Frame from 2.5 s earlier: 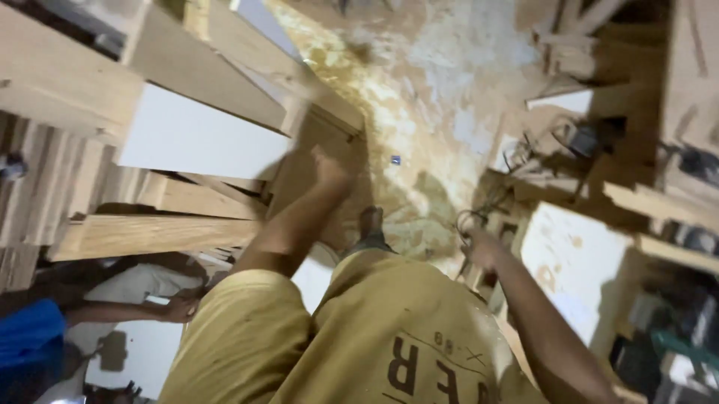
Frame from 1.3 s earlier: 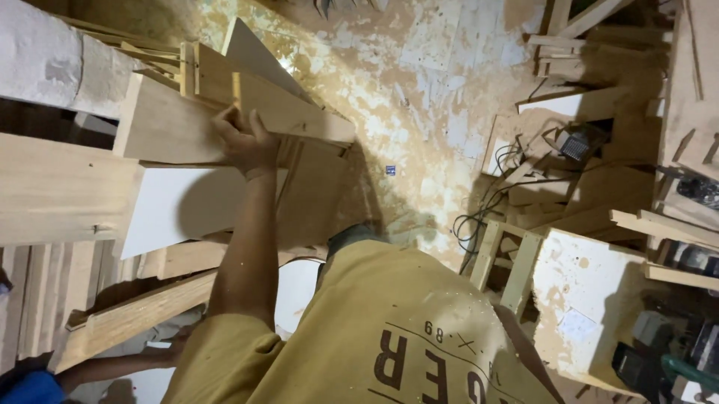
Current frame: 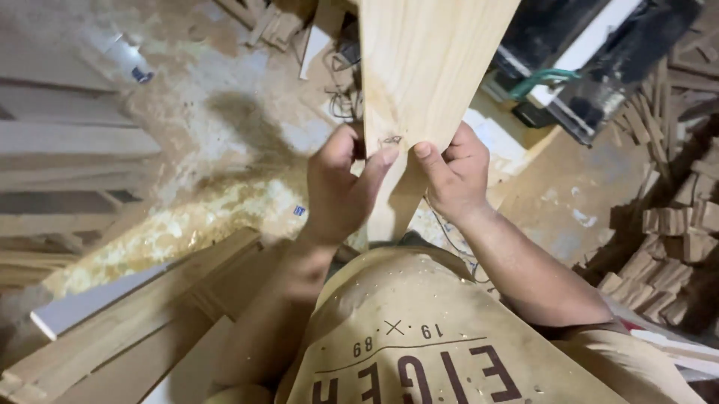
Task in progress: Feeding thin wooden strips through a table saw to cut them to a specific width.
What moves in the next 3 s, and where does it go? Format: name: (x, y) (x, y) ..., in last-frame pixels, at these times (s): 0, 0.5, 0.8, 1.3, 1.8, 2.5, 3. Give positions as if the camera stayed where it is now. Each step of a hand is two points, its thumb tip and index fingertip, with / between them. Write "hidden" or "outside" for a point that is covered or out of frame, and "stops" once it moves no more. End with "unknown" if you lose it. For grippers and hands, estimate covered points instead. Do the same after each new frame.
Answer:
pale wooden plank with reddish streak: (418, 84) (533, 79) (607, 86) (589, 115) (535, 119) (579, 157) (533, 171)
left hand: (389, 151)/(372, 152) (554, 146)/(527, 144) (586, 185)/(553, 137) (499, 204)/(467, 194) (428, 177)/(429, 188) (422, 199)/(403, 204) (307, 238)/(312, 235)
right hand: (421, 141)/(426, 141) (579, 133)/(573, 140) (674, 139)/(648, 126) outside (630, 112)/(628, 92) outside (627, 156)/(612, 148)

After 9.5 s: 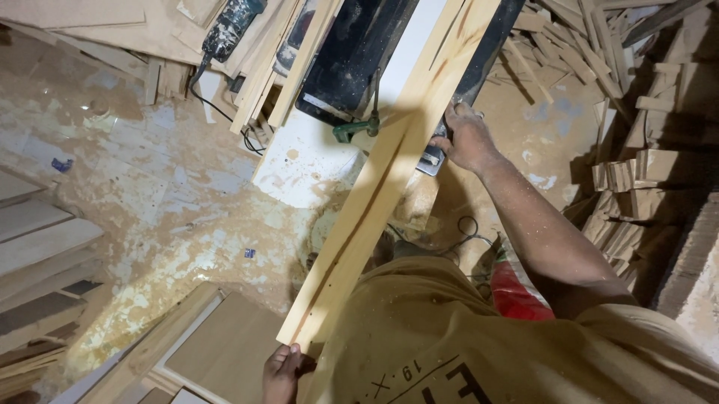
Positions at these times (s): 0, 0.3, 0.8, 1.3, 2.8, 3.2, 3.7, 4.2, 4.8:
pale wooden plank with reddish streak: (404, 132) (407, 125) (412, 114) (421, 103) (435, 76) (441, 59) (449, 52) (462, 40) (473, 21)
left hand: (297, 344)/(305, 358) (301, 335)/(303, 353) (310, 317)/(312, 334) (331, 304)/(329, 303) (367, 250)/(352, 253) (371, 232)/(364, 235) (387, 206)/(377, 209) (401, 190)/(398, 187) (357, 192)/(366, 189)
right hand: (429, 142)/(443, 102) (428, 142)/(444, 103) (429, 141)/(442, 106) (430, 142)/(446, 102) (427, 143)/(444, 108) (429, 141)/(444, 102) (430, 140)/(447, 102) (409, 184)/(429, 133) (415, 156)/(427, 141)

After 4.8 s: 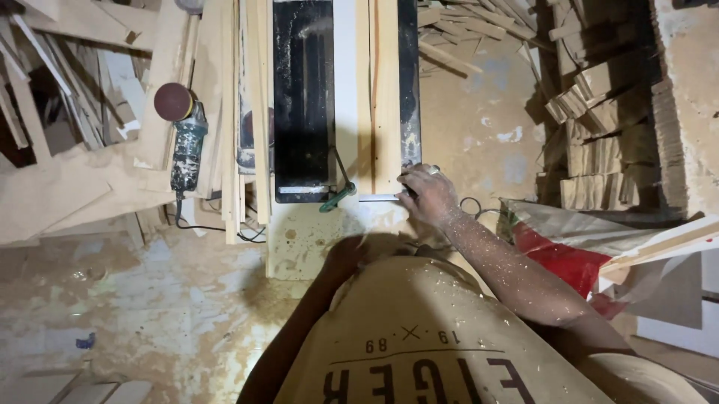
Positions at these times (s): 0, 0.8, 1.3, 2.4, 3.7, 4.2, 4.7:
pale wooden plank with reddish streak: (383, 73) (388, 69) (389, 65) (416, 49) (498, 154) (515, 179) (530, 116)
narrow pale wooden strip: hidden hidden hidden hidden outside outside (249, 74)
left hand: (361, 243)/(366, 236) (314, 325)/(315, 319) (322, 341)/(323, 333) (363, 367)/(367, 381) outside (297, 54)/(285, 62) (231, 163)/(227, 174)
right hand: (394, 196)/(397, 180) (402, 152)/(399, 148) (410, 126)/(398, 125) (426, 104)/(439, 85) (512, 310)/(521, 294) (502, 315)/(500, 306) (509, 280)/(519, 275)

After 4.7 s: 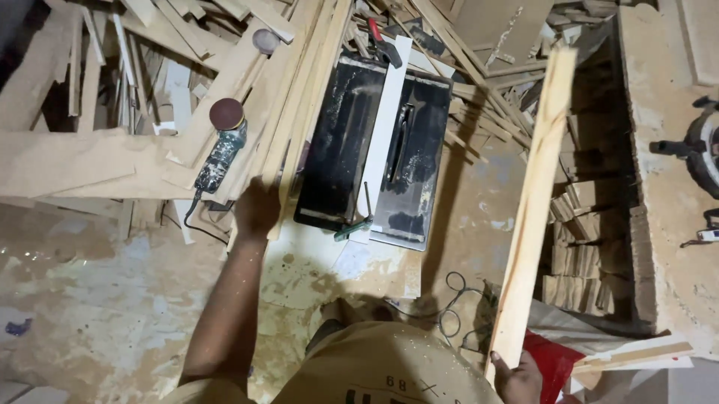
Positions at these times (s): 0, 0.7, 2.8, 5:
pale wooden plank with reddish streak: (532, 208) (609, 194) (353, 366) (364, 298)
narrow pale wooden strip: (307, 112) (298, 173) stops
left hand: (276, 178)/(265, 186) (389, 229)/(389, 227) unknown
right hand: (494, 354)/(503, 351) (514, 309)/(514, 300) (377, 305)/(389, 281) (390, 248)/(396, 215)

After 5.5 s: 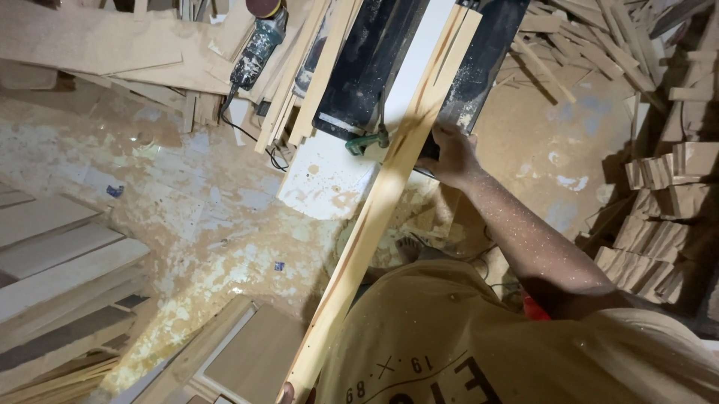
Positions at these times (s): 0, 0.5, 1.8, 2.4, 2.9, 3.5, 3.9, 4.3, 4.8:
pale wooden plank with reddish streak: (384, 191) (392, 170) (406, 142) (411, 130) (416, 116) (422, 103) (426, 96) (427, 82) (432, 73)

